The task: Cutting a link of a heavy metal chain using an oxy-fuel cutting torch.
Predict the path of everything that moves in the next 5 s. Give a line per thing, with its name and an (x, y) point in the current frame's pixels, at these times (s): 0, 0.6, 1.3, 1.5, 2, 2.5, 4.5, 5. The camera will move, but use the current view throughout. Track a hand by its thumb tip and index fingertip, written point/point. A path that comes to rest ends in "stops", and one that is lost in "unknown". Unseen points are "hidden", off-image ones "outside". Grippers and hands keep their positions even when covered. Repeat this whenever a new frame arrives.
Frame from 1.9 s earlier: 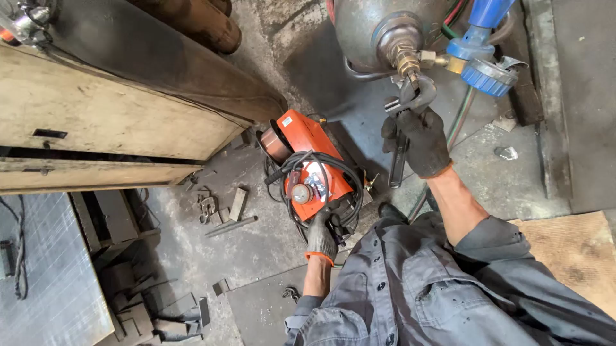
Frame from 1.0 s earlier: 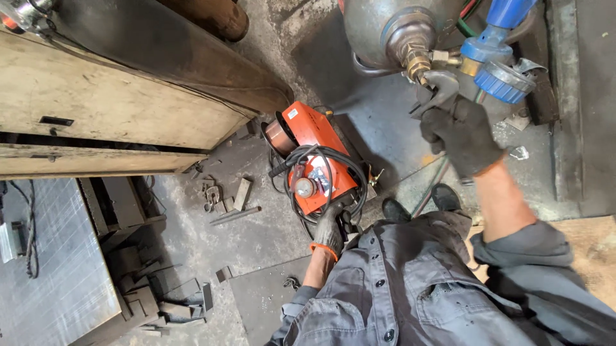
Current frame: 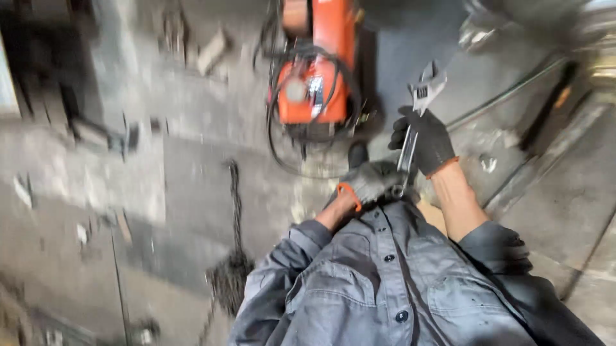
silver adjustable wrench: (415, 125) (361, 152) (358, 116) (358, 116) hidden hidden hidden hidden
left hand: (400, 178)/(397, 179) (313, 170)/(315, 173) (327, 190)/(338, 197) (333, 199)/(339, 202) (359, 248)/(364, 250) (318, 261)/(323, 259) (250, 285)/(253, 280) (253, 284)/(259, 280)
right hand: (410, 113)/(401, 112) (335, 146)/(336, 149) (345, 158)/(347, 152) (342, 180)/(345, 172) (341, 249)/(330, 241) (267, 210)/(272, 206) unknown

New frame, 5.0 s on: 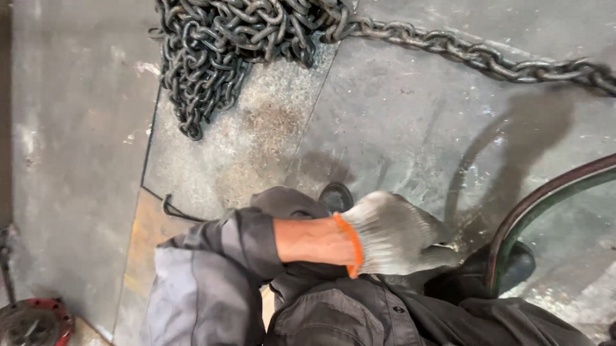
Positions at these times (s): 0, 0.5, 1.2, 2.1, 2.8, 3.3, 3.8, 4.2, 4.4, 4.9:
cutting torch with red handle: hidden hidden (433, 122) (436, 117) (424, 132) (439, 120) (444, 110) (446, 124) (448, 121) (453, 118)
red and green twin gas hose: hidden hidden (463, 219) (552, 231) (548, 235) (530, 233) (528, 237) (527, 239) (528, 236) (550, 235)
heavy metal chain: (284, 27) (284, 27) (284, 27) (284, 27) (284, 27) (284, 27) (284, 27) (291, 31) (300, 35) (303, 36)
left hand: (456, 262)/(436, 247) (458, 284)/(443, 264) (451, 197)/(421, 191) (448, 190)/(418, 190) (438, 206)/(415, 214) (413, 166)/(408, 180) (366, 122)/(369, 123) (335, 39)/(322, 60) (328, 53)/(322, 70) (316, 55)/(313, 67)

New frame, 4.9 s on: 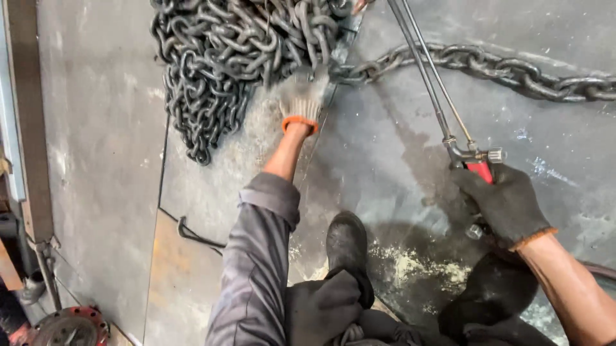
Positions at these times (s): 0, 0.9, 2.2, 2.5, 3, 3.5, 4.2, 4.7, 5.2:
cutting torch with red handle: (468, 155) (466, 161) (475, 180) (491, 160) (476, 164) (472, 182) (473, 180) stops
red and green twin gas hose: (599, 272) (608, 294) (604, 292) (601, 279) (597, 280) (604, 315) (604, 299) (588, 281) (591, 292)
purple lighter: hidden hidden hidden hidden (369, 106) (352, 107) hidden hidden hidden
heavy metal chain: (303, 50) (296, 47) (310, 46) (346, 45) (375, 67) (359, 70) (373, 50) (374, 78) (372, 68)
left hand: (311, 78)/(309, 91) (346, 100)/(351, 105) (340, 46)/(329, 39) (364, 44)/(361, 45) (372, 79)/(370, 91) (348, 97)/(353, 88) (391, 49)/(373, 39) (433, 155)/(416, 165) (374, 74)/(358, 85)
right hand: (458, 175)/(466, 189) (455, 181)/(461, 195) (464, 198)/(459, 202) (476, 179)/(468, 180) (462, 183)/(458, 184) (459, 202)/(454, 202) (461, 197)/(454, 200) stops

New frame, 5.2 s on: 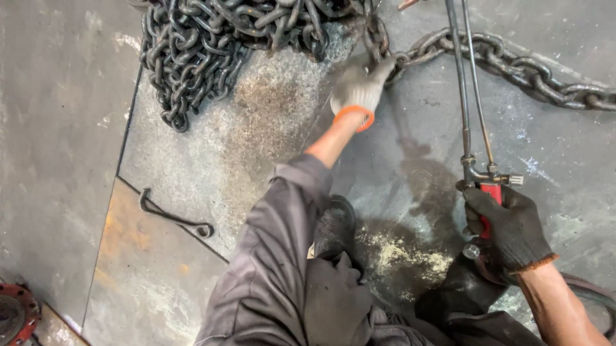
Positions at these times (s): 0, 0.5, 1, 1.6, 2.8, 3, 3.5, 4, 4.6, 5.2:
cutting torch with red handle: (483, 176) (476, 174) (478, 174) (462, 173) (445, 184) (434, 180) (425, 178) (400, 175) (360, 141) (311, 127)
red and green twin gas hose: (587, 288) (578, 282) (573, 274) (554, 267) (531, 295) (534, 285) (535, 275) (499, 267) (419, 230) (370, 221)
purple lighter: hidden hidden hidden hidden (344, 112) (333, 115) (314, 109) (297, 116) (246, 116) hidden
heavy metal chain: (385, 58) (365, 66) (287, 71) (303, 46) (310, 73) stops
left hand: (397, 63)/(373, 73) (364, 74)/(358, 73) (277, 54)/(275, 54) (319, 29)/(294, 10) (337, 101)/(347, 96) (329, 115)/(333, 102) (315, 104)/(320, 88) (288, 104)/(304, 107) (239, 108)/(246, 95) (343, 196)/(327, 187)
right hand: (470, 192)/(461, 193) (464, 191)/(456, 192) (466, 191)/(458, 189) (453, 188)/(457, 192) (429, 196)/(438, 189) (423, 193)/(431, 184) (418, 195)/(427, 185) (392, 189)/(400, 182) (353, 161)/(368, 168) (303, 144)/(317, 156)

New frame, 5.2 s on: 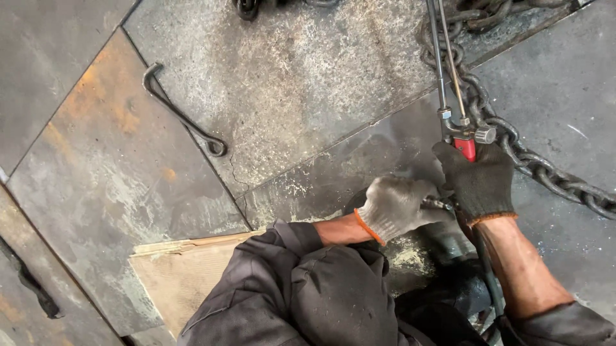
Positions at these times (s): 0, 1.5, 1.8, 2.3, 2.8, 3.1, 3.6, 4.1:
cutting torch with red handle: (459, 131) (427, 154) (429, 152) (428, 154) (440, 151) (438, 132) (399, 152) (539, 223)
red and green twin gas hose: (489, 274) hidden hidden hidden (479, 275) (476, 261) (464, 267) outside
purple lighter: hidden (332, 5) (337, 18) (332, 19) hidden hidden hidden hidden
left hand: (454, 225)/(430, 201) (331, 3)/(351, 25) (336, 14)/(348, 30) (336, 15)/(346, 30) (404, 114)/(408, 121) (432, 191)/(430, 196) (428, 232)/(424, 221) (536, 335)/(523, 302)
right hand: (440, 146)/(444, 166) (418, 170)/(426, 179) (418, 169)/(424, 174) (419, 169)/(423, 178) (424, 167)/(433, 181) (427, 151)/(435, 164) (397, 173)/(406, 184) (517, 245)/(520, 256)

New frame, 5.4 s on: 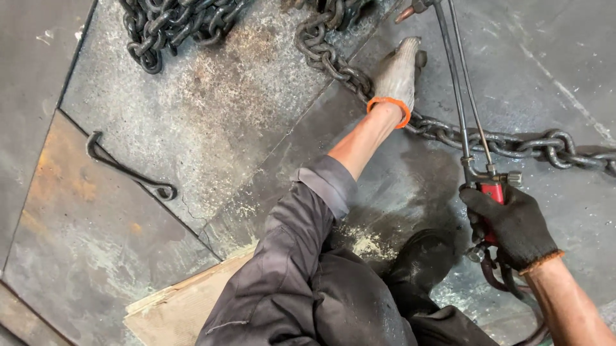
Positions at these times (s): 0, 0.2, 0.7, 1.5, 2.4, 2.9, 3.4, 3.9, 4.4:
cutting torch with red handle: (483, 176) (483, 172) (485, 175) (468, 159) (468, 157) (470, 158) (470, 158) (484, 172) (501, 175)
red and green twin gas hose: (510, 284) (513, 280) (516, 283) (503, 262) (498, 262) (500, 263) (503, 263) (510, 293) (518, 330)
left hand: (415, 42)/(420, 61) (417, 57)/(421, 74) (410, 47)/(411, 73) (480, 232)/(462, 234) (481, 234)/(460, 236) (478, 236)/(458, 234) (458, 234)/(449, 232) (454, 219)/(425, 225) (467, 205)/(477, 194)
right hand: (465, 195)/(474, 212) (466, 190)/(474, 205) (469, 191)/(475, 206) (456, 179)/(462, 191) (454, 178)/(458, 182) (455, 179)/(460, 182) (459, 178)/(464, 183) (474, 189)/(479, 198) (481, 188)/(493, 190)

